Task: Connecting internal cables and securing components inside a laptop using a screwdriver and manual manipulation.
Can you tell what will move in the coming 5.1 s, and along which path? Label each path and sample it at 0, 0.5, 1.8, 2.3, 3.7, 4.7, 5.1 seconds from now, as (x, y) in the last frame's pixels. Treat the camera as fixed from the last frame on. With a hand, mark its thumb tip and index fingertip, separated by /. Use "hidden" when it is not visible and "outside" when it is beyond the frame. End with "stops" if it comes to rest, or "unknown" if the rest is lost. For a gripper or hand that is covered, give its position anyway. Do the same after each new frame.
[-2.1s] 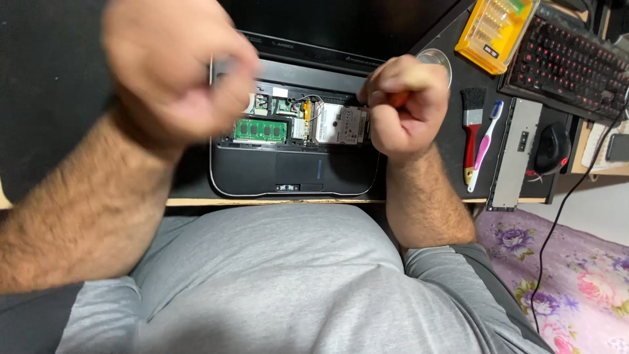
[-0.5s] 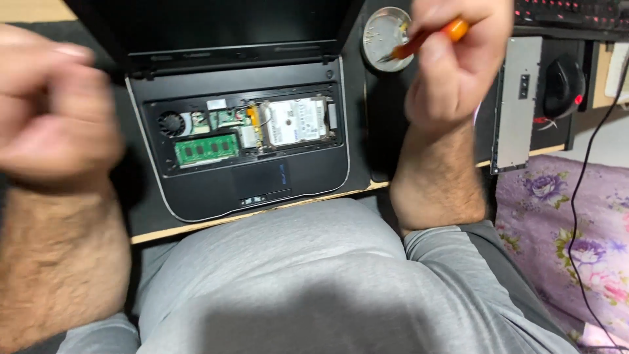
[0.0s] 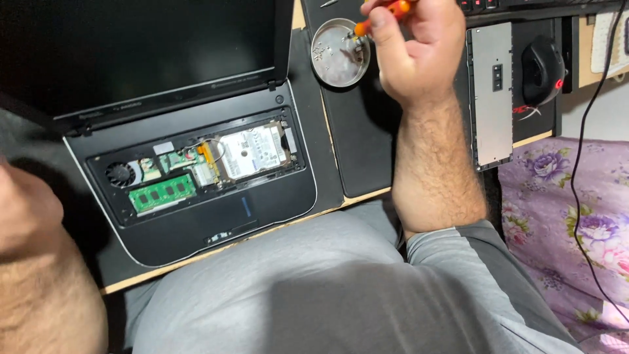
orange and red screwdriver: (374, 24) (400, 26) (386, 34) (386, 34) (225, 143) (225, 146) (222, 153)
right hand: (380, 5)/(375, 8) (412, 3)/(422, 0) (395, 4)/(396, 14) (396, 4)/(396, 12) (257, 123)/(267, 105) (247, 131)/(258, 111) (241, 143)/(255, 123)

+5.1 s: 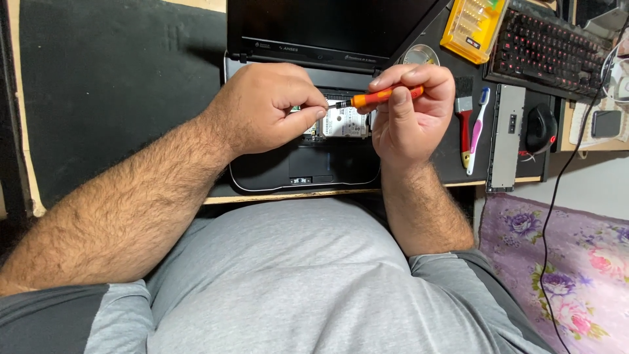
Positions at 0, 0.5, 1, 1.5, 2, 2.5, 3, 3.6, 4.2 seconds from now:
orange and red screwdriver: (371, 98) (382, 107) (378, 113) (372, 119) (365, 134) (340, 135) (335, 135) (348, 134) (350, 134)
left hand: (322, 108)/(321, 116) (328, 106)/(330, 107) (332, 111)/(331, 111) (330, 113)/(328, 116) (329, 138)/(325, 124) (319, 104)/(318, 105) (319, 110)/(318, 109) (307, 142)/(323, 127) (313, 139)/(310, 135)
right hand: (402, 88)/(409, 81) (412, 113)/(424, 103) (407, 123)/(420, 112) (387, 135)/(414, 98) (376, 139)/(398, 125) (339, 138)/(348, 123) (335, 136)/(340, 122) (351, 138)/(368, 119) (355, 138)/(374, 118)

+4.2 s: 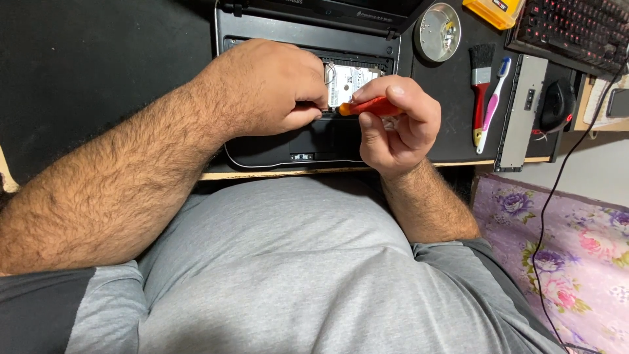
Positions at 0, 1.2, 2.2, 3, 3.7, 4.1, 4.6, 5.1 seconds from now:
orange and red screwdriver: (360, 108) (340, 108) (330, 109) (340, 102) (340, 107) (339, 97) (343, 102) (345, 95)
left hand: (316, 113)/(314, 108) (304, 93)/(311, 91) (338, 120)/(317, 99) (340, 112)/(325, 107) (334, 111)/(329, 109) (313, 51)/(317, 57) (304, 53)/(307, 57) (310, 59)/(309, 58)
right hand: (367, 113)/(393, 91) (343, 111)/(352, 97) (338, 108)/(330, 92) (338, 107)/(357, 100) (344, 106)/(354, 105) (350, 110)/(352, 94) (337, 129)/(358, 103) (348, 114)/(361, 94)

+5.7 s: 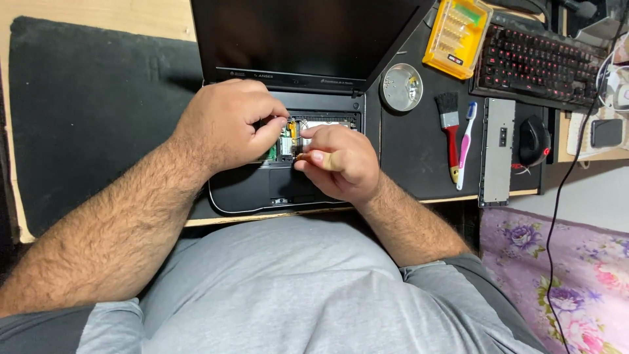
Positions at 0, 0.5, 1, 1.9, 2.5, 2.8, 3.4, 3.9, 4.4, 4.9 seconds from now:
orange and red screwdriver: (305, 156) (305, 159) (307, 159) (447, 77) (427, 79) (424, 78) (411, 99) (365, 77) (368, 93) (370, 100)
left hand: (283, 116)/(283, 121) (283, 115)/(283, 120) (282, 117)/(282, 121) (227, 128)/(229, 132) (221, 129)/(224, 133) (226, 132)/(229, 137) (320, 127)/(331, 104) (328, 110)/(321, 102) (326, 107)/(322, 105) (327, 107)/(322, 108)
right hand: (301, 161)/(307, 157) (299, 163)/(305, 161) (301, 160)/(310, 158) (454, 72)/(464, 69) (428, 72)/(434, 67) (423, 73)/(426, 73) (433, 86)/(454, 66) (385, 64)/(400, 46) (390, 87)/(410, 69) (388, 99)/(407, 83)

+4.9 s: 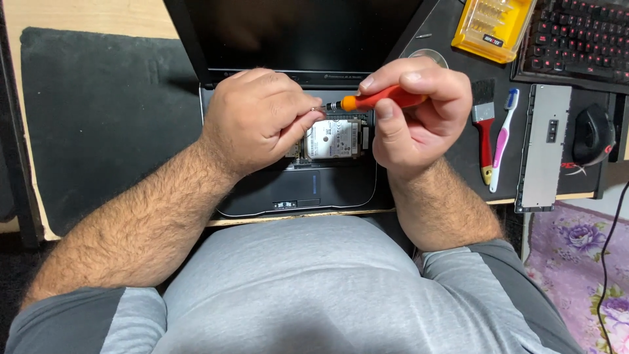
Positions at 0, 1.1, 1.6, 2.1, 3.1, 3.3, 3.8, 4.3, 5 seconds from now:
orange and red screwdriver: (369, 101) (361, 110) (355, 117) (404, 100) (383, 106) (382, 109) (390, 112) (389, 105) (387, 101)
left hand: (322, 108)/(319, 108) (323, 115)/(319, 113) (321, 116)/(320, 115) (207, 82)/(190, 13) (288, 126)/(288, 109) (310, 135)/(301, 126) (341, 146)/(331, 133) (378, 111)/(372, 107) (372, 112)/(368, 114)
right hand: (385, 102)/(408, 83) (374, 113)/(398, 97) (371, 130)/(385, 105) (408, 104)/(426, 85) (377, 113)/(394, 101) (387, 112)/(394, 103) (372, 112)/(395, 113) (396, 114)/(409, 117) (382, 111)/(397, 114)

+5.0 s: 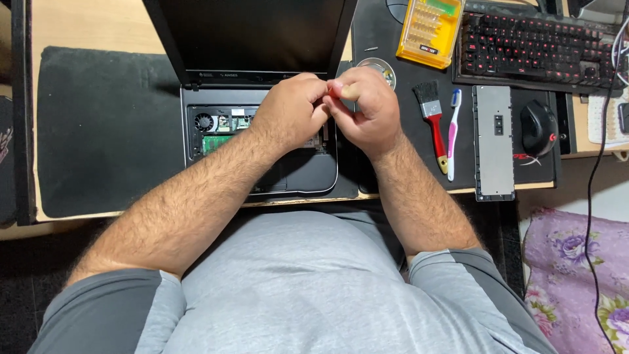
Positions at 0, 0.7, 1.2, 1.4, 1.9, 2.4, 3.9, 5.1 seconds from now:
orange and red screwdriver: (332, 90) (331, 93) (333, 90) (335, 93) (337, 94) (337, 93) (334, 91) (398, 60)
left hand: (325, 105)/(323, 107) outside outside (270, 320)/outside (284, 352)/(288, 348) (229, 353)/(250, 342) (156, 70)/(157, 78) (283, 106)/(285, 105)
right hand: (325, 95)/(336, 95) (322, 95)/(335, 94) (325, 91)/(342, 94) (327, 90)/(345, 95) (328, 90)/(350, 95) (331, 90)/(350, 92) (324, 94)/(338, 94) (406, 49)/(415, 41)

